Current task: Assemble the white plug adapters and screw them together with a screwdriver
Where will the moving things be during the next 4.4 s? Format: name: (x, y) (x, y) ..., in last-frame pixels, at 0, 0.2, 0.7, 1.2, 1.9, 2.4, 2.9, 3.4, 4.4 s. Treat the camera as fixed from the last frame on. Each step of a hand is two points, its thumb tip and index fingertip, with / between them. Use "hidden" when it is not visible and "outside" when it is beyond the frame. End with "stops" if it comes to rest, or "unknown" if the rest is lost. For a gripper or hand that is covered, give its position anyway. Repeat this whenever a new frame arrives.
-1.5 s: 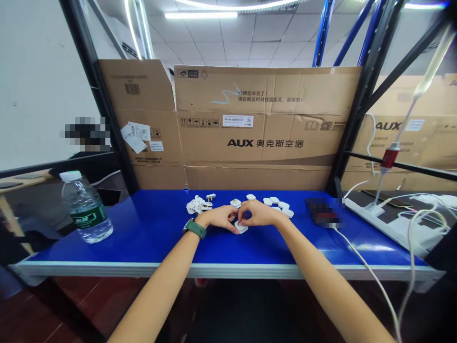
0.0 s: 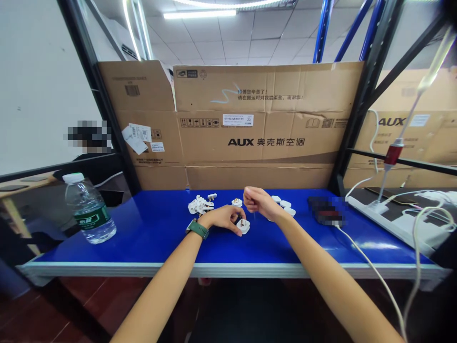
left hand: (243, 238)/(245, 223) (244, 239)/(246, 223) (243, 239)/(246, 225) (243, 239)/(246, 225) (243, 239)/(244, 225) (242, 239)/(241, 225) (242, 239)/(240, 226) (243, 239)/(247, 224) (248, 217)/(245, 215)
right hand: (245, 191)/(252, 201) (249, 188)/(255, 197) (245, 192)/(252, 202) (244, 192)/(252, 202) (244, 192)/(252, 202) (244, 191)/(251, 202) (244, 190)/(250, 201) (249, 187)/(253, 198) (265, 179)/(268, 190)

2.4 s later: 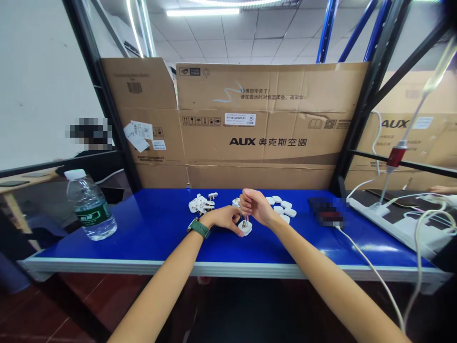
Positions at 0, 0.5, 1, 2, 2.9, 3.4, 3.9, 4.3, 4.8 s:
small screwdriver: (247, 214) (248, 214) (247, 212) (252, 203) (253, 202) (251, 200) (251, 201) (251, 204) (248, 208)
left hand: (243, 238)/(242, 224) (243, 238)/(240, 225) (244, 238)/(247, 223) (249, 216)/(246, 214) (249, 213)/(247, 213) (249, 213)/(247, 215) (249, 214)/(248, 215) (247, 204)/(248, 207) (239, 212)/(245, 216)
right hand: (245, 191)/(252, 201) (245, 189)/(251, 201) (250, 186)/(254, 197) (267, 179)/(270, 190) (267, 179)/(270, 191) (264, 182)/(266, 190) (261, 184)/(264, 187) (261, 184)/(263, 188) (251, 191)/(254, 196)

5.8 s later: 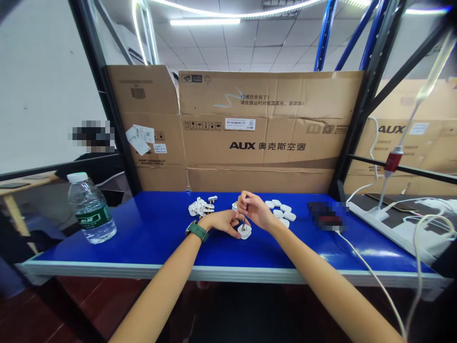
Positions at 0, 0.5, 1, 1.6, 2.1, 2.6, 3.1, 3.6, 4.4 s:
white plug adapter: (244, 231) (245, 231) (244, 231) (244, 231) (244, 231) (244, 230) (244, 231) (244, 226) (230, 206)
small screwdriver: (244, 215) (245, 215) (244, 213) (246, 211) (247, 212) (246, 211) (245, 212) (247, 206) hidden
left hand: (242, 241)/(246, 230) (242, 240)/(238, 230) (242, 240)/(247, 227) (242, 240)/(248, 228) (242, 241)/(247, 228) (242, 241)/(246, 228) (242, 240)/(247, 228) (243, 234)/(247, 220) (235, 212)/(228, 205)
right hand: (245, 201)/(248, 205) (244, 200)/(247, 204) (243, 198)/(243, 201) (240, 202)/(240, 200) (240, 205)/(239, 206) (242, 201)/(240, 206) (241, 205)/(238, 203) (245, 194)/(243, 190) (260, 184)/(255, 188)

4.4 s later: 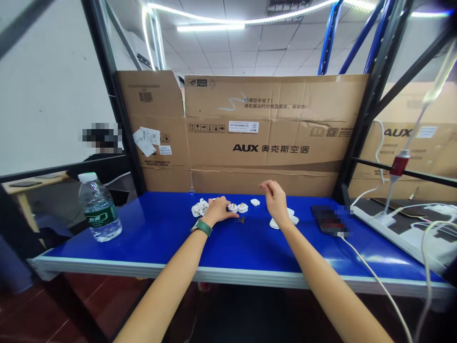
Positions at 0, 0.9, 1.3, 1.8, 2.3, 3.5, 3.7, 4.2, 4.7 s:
white plug base with pins: hidden (219, 201) (222, 208) (224, 208) (224, 212) (236, 201) (236, 201) (240, 202) (243, 200)
white plug cover: (255, 202) (253, 207) (254, 207) (254, 203) (249, 200) (239, 200) (238, 200) (240, 199) (243, 199)
left hand: (237, 213)/(230, 207) (218, 205)/(217, 203) (227, 206)/(222, 202) (229, 208)/(226, 209) (227, 215)/(225, 208) (243, 206)/(239, 198) (243, 209)/(240, 198) (244, 203)/(241, 200) (240, 202)/(239, 201)
right hand: (263, 186)/(258, 190) (255, 211)/(257, 208) (253, 213)/(253, 203) (257, 207)/(252, 197) (252, 206)/(248, 195) (242, 206)/(237, 199) (242, 205)/(237, 199) (245, 202)/(238, 197) (247, 201)/(242, 198)

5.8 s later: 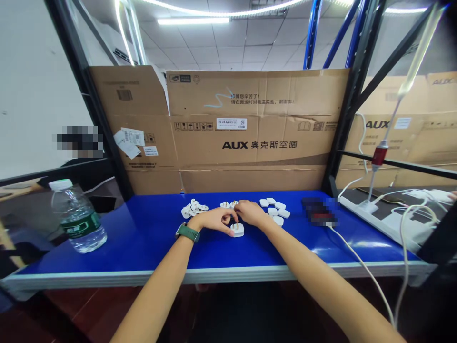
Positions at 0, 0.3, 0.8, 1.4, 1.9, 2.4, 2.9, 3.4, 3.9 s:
right hand: (236, 212)/(236, 214) (235, 214)/(236, 214) (238, 203)/(237, 199) (237, 220)/(232, 217) (236, 225)/(234, 226) stops

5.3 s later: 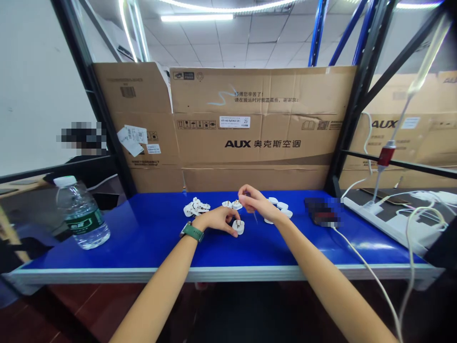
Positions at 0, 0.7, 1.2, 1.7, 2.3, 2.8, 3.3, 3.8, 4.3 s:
small screwdriver: (254, 213) (243, 214) stops
right hand: (241, 197)/(241, 201) (246, 188)/(248, 201) (246, 188)/(248, 201) (242, 194)/(245, 203) (241, 199)/(234, 200) (238, 200)/(237, 198) stops

